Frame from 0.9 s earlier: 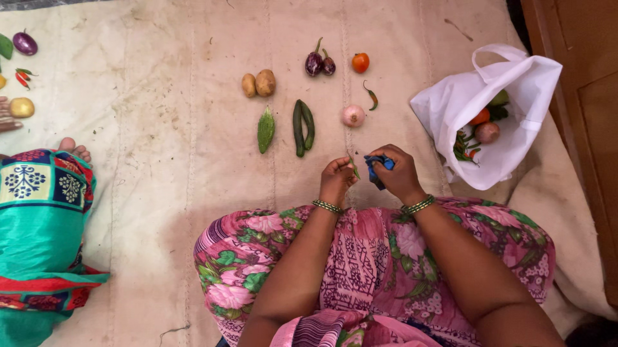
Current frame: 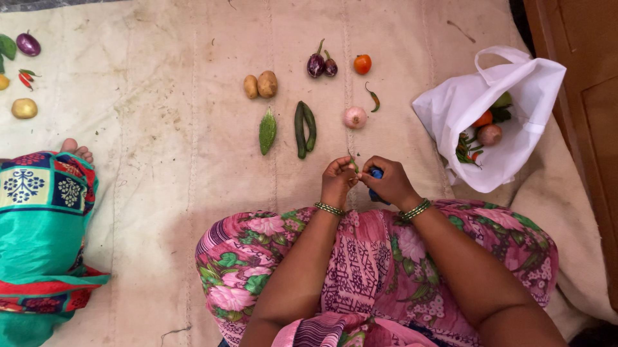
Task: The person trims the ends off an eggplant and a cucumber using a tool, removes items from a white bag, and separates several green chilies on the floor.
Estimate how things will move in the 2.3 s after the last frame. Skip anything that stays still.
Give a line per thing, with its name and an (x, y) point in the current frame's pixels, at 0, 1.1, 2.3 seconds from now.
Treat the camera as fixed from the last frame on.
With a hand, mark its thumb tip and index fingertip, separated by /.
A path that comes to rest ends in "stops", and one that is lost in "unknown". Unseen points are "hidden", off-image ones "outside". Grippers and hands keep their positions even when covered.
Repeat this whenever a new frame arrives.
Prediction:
small green chili: (356, 170) (361, 166) (392, 131)
blue cutting tool: (376, 181) (376, 185) (399, 151)
right hand: (360, 175)/(366, 174) (364, 177)/(366, 176) (392, 141)/(396, 141)

